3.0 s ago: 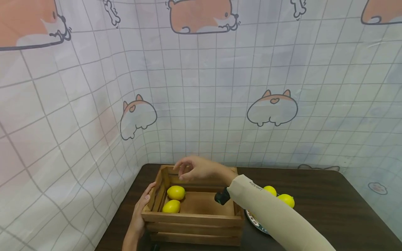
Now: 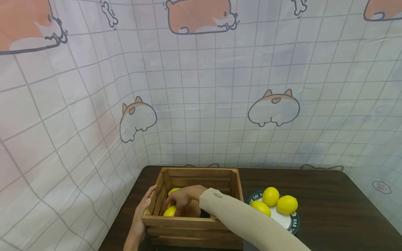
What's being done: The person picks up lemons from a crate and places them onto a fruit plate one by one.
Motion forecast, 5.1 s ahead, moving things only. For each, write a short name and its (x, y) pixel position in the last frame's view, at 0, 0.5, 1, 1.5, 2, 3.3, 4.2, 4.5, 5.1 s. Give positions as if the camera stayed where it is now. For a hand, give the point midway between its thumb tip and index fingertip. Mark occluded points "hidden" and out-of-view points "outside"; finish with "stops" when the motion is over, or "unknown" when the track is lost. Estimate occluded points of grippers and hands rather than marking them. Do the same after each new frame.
yellow lemon: (171, 211) (171, 211) (170, 209) (170, 205) (174, 198) (197, 184) (213, 174) (219, 172) (242, 171)
right hand: (170, 211) (170, 211) (170, 207) (170, 201) (173, 197) (193, 182) (209, 172) (215, 171) (237, 169)

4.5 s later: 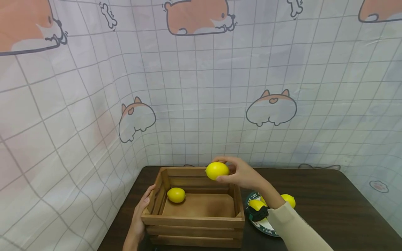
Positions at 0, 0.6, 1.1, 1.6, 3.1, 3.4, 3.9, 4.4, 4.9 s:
yellow lemon: (217, 171) (239, 169) (253, 176) (261, 186) (284, 216) (285, 217) stops
right hand: (213, 170) (235, 168) (249, 174) (257, 183) (278, 209) (278, 211) (276, 213) stops

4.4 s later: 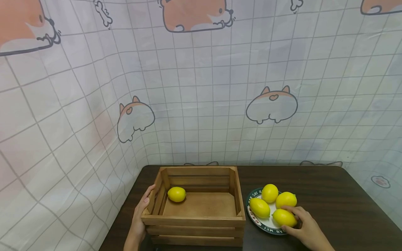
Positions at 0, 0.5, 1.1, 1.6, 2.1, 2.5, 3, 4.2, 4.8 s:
right hand: (276, 213) (278, 213) (281, 212) (277, 199) (249, 184) (223, 175) (197, 164) (174, 173) (174, 181)

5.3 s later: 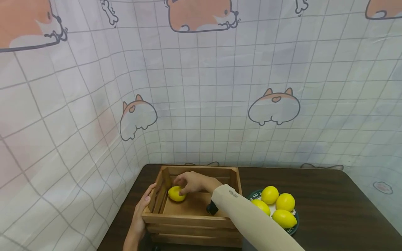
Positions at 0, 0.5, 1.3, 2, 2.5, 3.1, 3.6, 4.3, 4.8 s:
yellow lemon: (177, 194) (176, 195) (174, 199) (178, 201) (176, 198) (181, 192) (183, 187) (197, 181) (207, 180)
right hand: (177, 187) (176, 190) (175, 196) (176, 198) (174, 196) (178, 190) (181, 185) (193, 179) (202, 177)

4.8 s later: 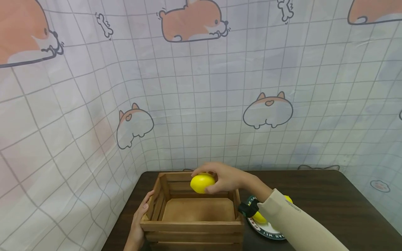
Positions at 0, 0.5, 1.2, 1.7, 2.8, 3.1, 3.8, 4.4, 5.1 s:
yellow lemon: (203, 183) (212, 184) (224, 184) (235, 183) (259, 188) (264, 194) (266, 209) (264, 219) (264, 225)
right hand: (198, 182) (207, 181) (218, 180) (229, 180) (252, 184) (257, 189) (259, 203) (257, 214) (256, 222)

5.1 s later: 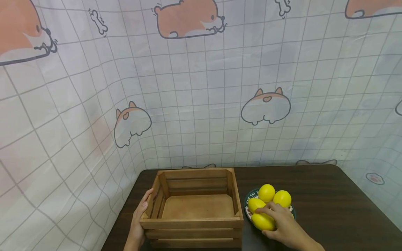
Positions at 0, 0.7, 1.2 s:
right hand: (255, 218) (258, 217) (264, 209)

